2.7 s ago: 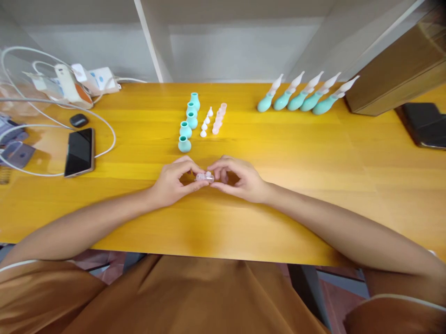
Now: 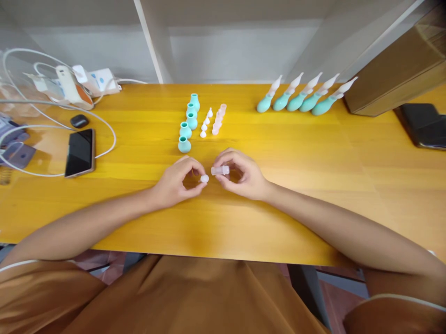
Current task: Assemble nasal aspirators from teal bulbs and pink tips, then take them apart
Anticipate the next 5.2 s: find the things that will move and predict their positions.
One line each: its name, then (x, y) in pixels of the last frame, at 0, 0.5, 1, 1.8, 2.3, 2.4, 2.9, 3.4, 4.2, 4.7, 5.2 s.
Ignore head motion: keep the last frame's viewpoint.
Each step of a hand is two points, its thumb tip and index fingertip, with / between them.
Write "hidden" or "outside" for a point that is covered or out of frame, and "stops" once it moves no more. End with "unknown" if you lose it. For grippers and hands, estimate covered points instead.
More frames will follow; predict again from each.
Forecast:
translucent pink connector tube: (220, 171) (217, 173) (216, 173) (216, 174) (215, 176) (216, 176) (216, 179) (216, 180) (215, 183) (215, 185) (213, 182)
left hand: (205, 182)/(203, 177) (204, 179)/(203, 173) (205, 177)/(198, 175) (206, 180)/(203, 174) (206, 181)/(204, 177) (207, 182)/(205, 178) (205, 186)/(200, 186) (205, 186)/(196, 187) (203, 187)/(200, 191) (204, 189)/(200, 192) (203, 184)/(203, 181)
right hand: (216, 177)/(216, 170) (213, 183)/(212, 173) (214, 181)/(212, 174) (213, 181)/(211, 174) (213, 186)/(210, 175) (213, 187)/(211, 175) (214, 188)/(210, 181) (214, 190)/(209, 183) (212, 191)/(210, 182) stops

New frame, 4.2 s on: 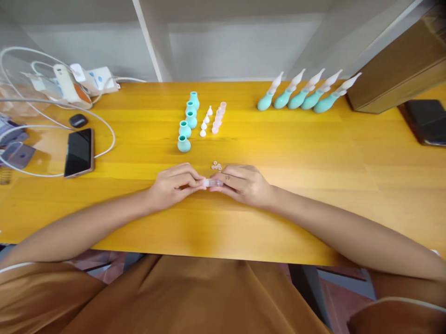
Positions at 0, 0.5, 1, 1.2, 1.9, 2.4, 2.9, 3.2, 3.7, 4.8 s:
translucent pink connector tube: (215, 183) (215, 184) (212, 181) (214, 180) (212, 179) (214, 173) hidden hidden hidden (203, 161)
white pointed nozzle tip: (206, 183) (205, 184) (200, 181) (203, 181) (200, 180) (199, 177) (197, 174) (196, 172) (200, 171) (190, 159)
teal bulb: (184, 144) (184, 144) (184, 144) (184, 144) (189, 146) (205, 181) (207, 184) (209, 180) (215, 173) (221, 162)
left hand: (203, 187)/(199, 191) (204, 188)/(199, 191) (203, 183)/(202, 180) (198, 177)/(200, 172) (192, 156)/(186, 143) (200, 191)/(205, 173) (205, 193)/(208, 177) (206, 189)/(209, 175) (206, 184)/(208, 169) (195, 162)/(195, 158)
right hand: (212, 190)/(210, 181) (212, 190)/(210, 182) (209, 190)/(209, 179) (210, 185)/(212, 180) (211, 183)/(207, 178) (212, 178)/(208, 170) (212, 181)/(209, 157) (210, 191)/(207, 174) (214, 184)/(212, 173) (225, 171)/(221, 163)

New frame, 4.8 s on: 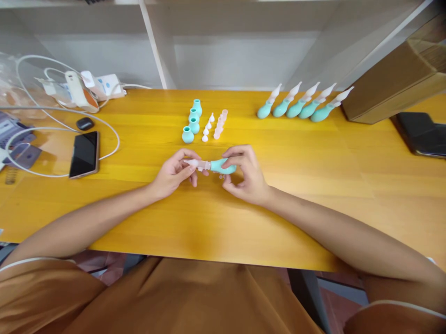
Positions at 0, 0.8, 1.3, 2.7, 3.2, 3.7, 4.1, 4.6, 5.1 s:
translucent pink connector tube: (206, 165) (206, 166) (206, 164) (203, 167) (205, 169) (206, 172) (205, 173) stops
white pointed nozzle tip: (193, 163) (194, 165) (194, 164) (193, 167) (194, 168) (194, 172) (196, 175) stops
left hand: (198, 166)/(197, 162) (199, 167)/(198, 164) (199, 166)/(198, 164) (198, 169)/(194, 167) (199, 172)/(190, 171) (199, 176)/(189, 176) (197, 180)/(193, 179) (197, 180)/(192, 177) (198, 182)/(197, 169)
right hand: (226, 175)/(223, 167) (228, 172)/(224, 171) (228, 172)/(222, 173) (225, 176)/(218, 163) (225, 175)/(219, 162) (226, 176)/(219, 163) (226, 177)/(218, 164) (226, 180)/(218, 165) (216, 181)/(213, 168)

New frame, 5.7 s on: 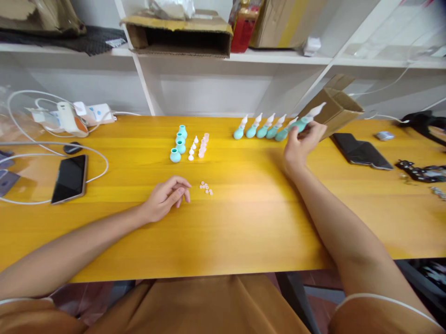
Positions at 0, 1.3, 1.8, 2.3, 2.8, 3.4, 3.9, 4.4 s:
translucent pink connector tube: (309, 117) hidden hidden (295, 130) stops
white pointed nozzle tip: (316, 110) hidden hidden (300, 125) stops
teal bulb: (300, 125) hidden hidden (287, 138) stops
white pointed nozzle tip: (191, 158) (191, 158) (191, 158) (191, 158) (191, 158) (191, 158) (191, 160) (184, 184)

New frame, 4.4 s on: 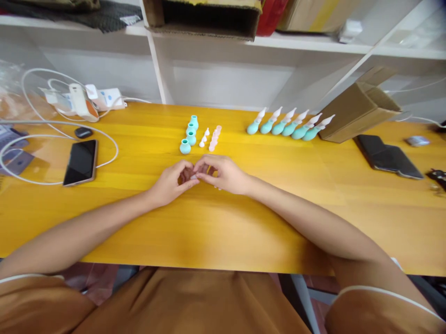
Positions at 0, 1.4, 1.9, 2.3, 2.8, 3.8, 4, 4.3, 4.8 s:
white pointed nozzle tip: (194, 176) (199, 183) (202, 187) (201, 190) (203, 187) stops
left hand: (199, 180)/(194, 175) (201, 184)/(204, 182) (203, 192)/(201, 185) (204, 195)/(201, 189) (205, 193)/(199, 185) (204, 190)/(198, 182) (204, 191)/(202, 180) (203, 190)/(202, 183) (203, 189)/(201, 183)
right hand: (197, 175)/(197, 174) (215, 171)/(215, 172) (206, 186)/(207, 184) (205, 192)/(205, 190) (206, 194)/(203, 188) (208, 190)/(205, 181) (212, 183)/(209, 174) (235, 156)/(230, 162) (235, 150)/(231, 151)

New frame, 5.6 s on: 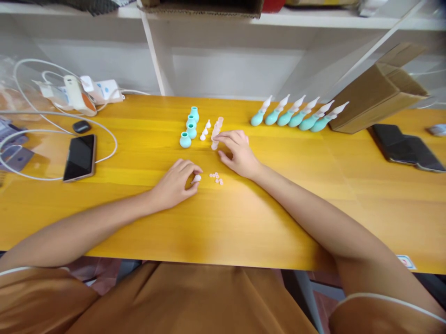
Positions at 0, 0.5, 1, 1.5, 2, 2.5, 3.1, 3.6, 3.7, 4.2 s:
translucent pink connector tube: (215, 145) (219, 152) (204, 179) (201, 186) stops
small pink valve ring: (216, 174) (216, 174) (216, 174) (216, 174) (216, 174) (217, 175) (207, 187) stops
left hand: (197, 180)/(201, 176) (197, 181)/(200, 175) (202, 185)/(200, 178) (202, 188)/(202, 184) (203, 189)/(202, 185) (203, 189)/(202, 185) (204, 192)/(203, 186) (204, 191)/(203, 184) (204, 191)/(203, 184) (204, 192)/(206, 187)
right hand: (220, 153)/(211, 140) (215, 154)/(218, 149) (204, 180)/(205, 175) (219, 177)/(212, 175) (219, 177)/(213, 174) (219, 178)/(217, 175) (209, 192)/(207, 188) (209, 191)/(208, 185) stops

